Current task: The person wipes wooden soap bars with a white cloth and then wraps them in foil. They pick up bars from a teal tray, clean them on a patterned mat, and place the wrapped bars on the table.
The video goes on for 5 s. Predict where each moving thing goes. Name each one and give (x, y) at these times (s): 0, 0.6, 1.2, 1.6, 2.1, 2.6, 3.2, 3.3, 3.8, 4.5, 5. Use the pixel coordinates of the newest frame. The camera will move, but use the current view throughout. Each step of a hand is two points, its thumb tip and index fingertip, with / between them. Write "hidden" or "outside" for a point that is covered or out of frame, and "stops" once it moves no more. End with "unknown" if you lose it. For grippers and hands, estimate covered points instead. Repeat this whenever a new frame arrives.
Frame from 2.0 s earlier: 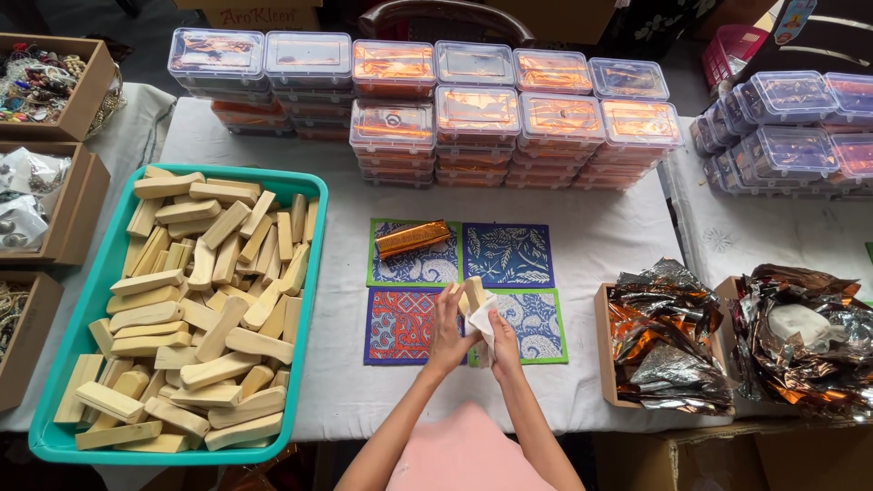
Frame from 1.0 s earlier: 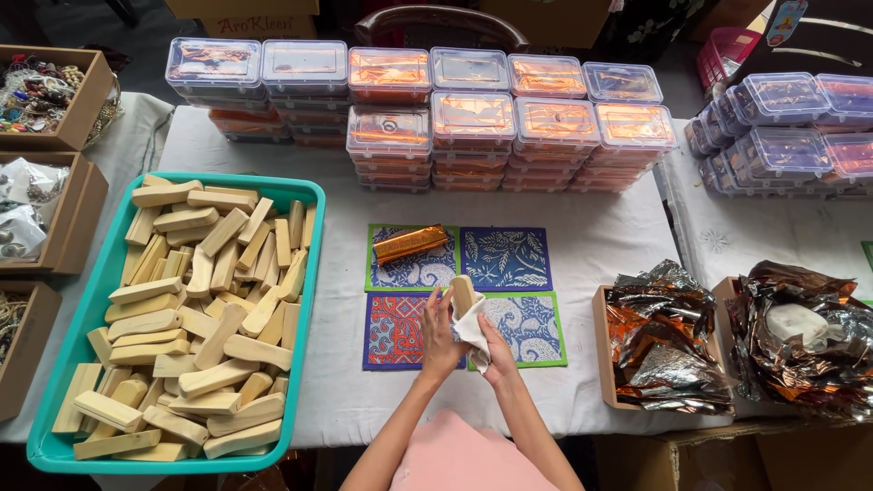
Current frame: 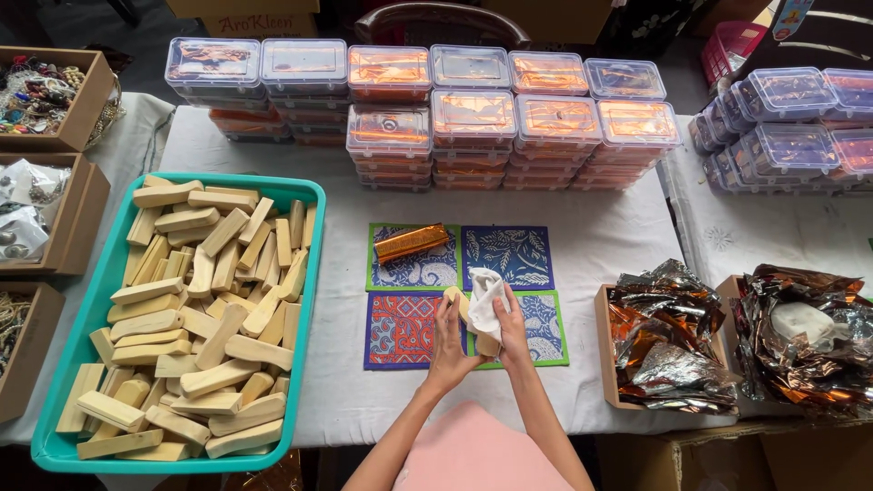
white cloth: (484, 303) (464, 338) (526, 333) (504, 326) (476, 317) (512, 310) (503, 302) (498, 306) (491, 332) (499, 305) (492, 317)
pale wooden soap bar: (486, 337) (446, 303) (443, 310) (468, 318) (464, 310) (491, 324) (504, 321) (499, 326) (471, 315) (492, 327) (503, 289)
left hand: (495, 360)/(456, 294) (457, 321)/(431, 281) (463, 324)/(435, 281) (484, 348)/(454, 294) (485, 341)/(465, 288) (478, 317)/(473, 290) (506, 354)/(482, 303) (498, 345)/(469, 297) (476, 333)/(467, 292) (495, 344)/(477, 312) (469, 329)/(450, 304)
right hand: (497, 298)/(500, 283) (471, 325)/(467, 314) (535, 322)/(513, 318) (529, 318)/(508, 308) (469, 318)/(471, 298) (524, 297)/(513, 294) (522, 299)/(502, 293) (513, 300)/(492, 296) (502, 311)/(490, 311) (513, 302)/(489, 300) (500, 307)/(494, 299)

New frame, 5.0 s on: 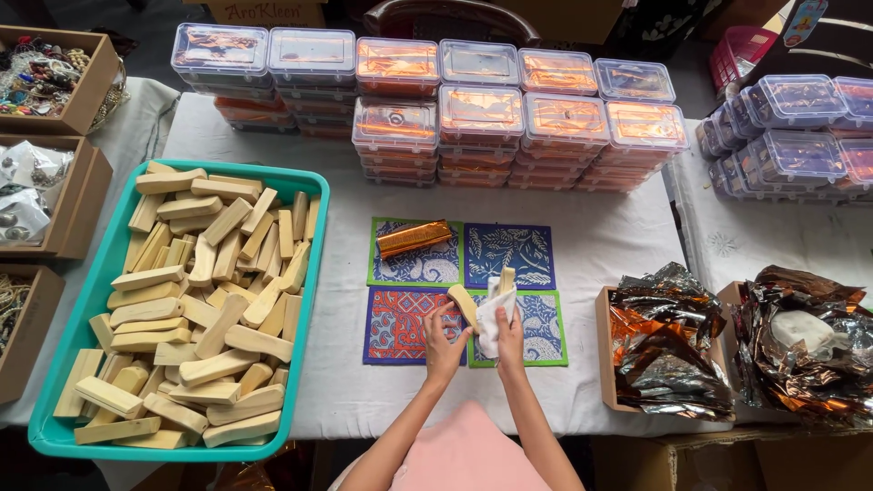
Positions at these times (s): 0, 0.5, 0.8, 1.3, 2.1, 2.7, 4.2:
white cloth: (492, 316) (499, 315) (498, 305) (392, 302) (359, 315) stops
pale wooden soap bar: (505, 289) (490, 293) (484, 297) (488, 301) (484, 300) (489, 302) (493, 306)
left hand: (470, 328)/(451, 302) (451, 320)/(437, 304) (461, 318)/(457, 309) (379, 299)/(381, 293) (476, 328)/(473, 301) (491, 370)/(487, 314) (465, 328)/(455, 308)
right hand: (501, 307)/(495, 299) (501, 308)/(506, 292) (501, 308)/(504, 296) (485, 322)/(490, 304) (481, 316)/(485, 297) (503, 314)/(514, 294) (493, 318)/(499, 298)

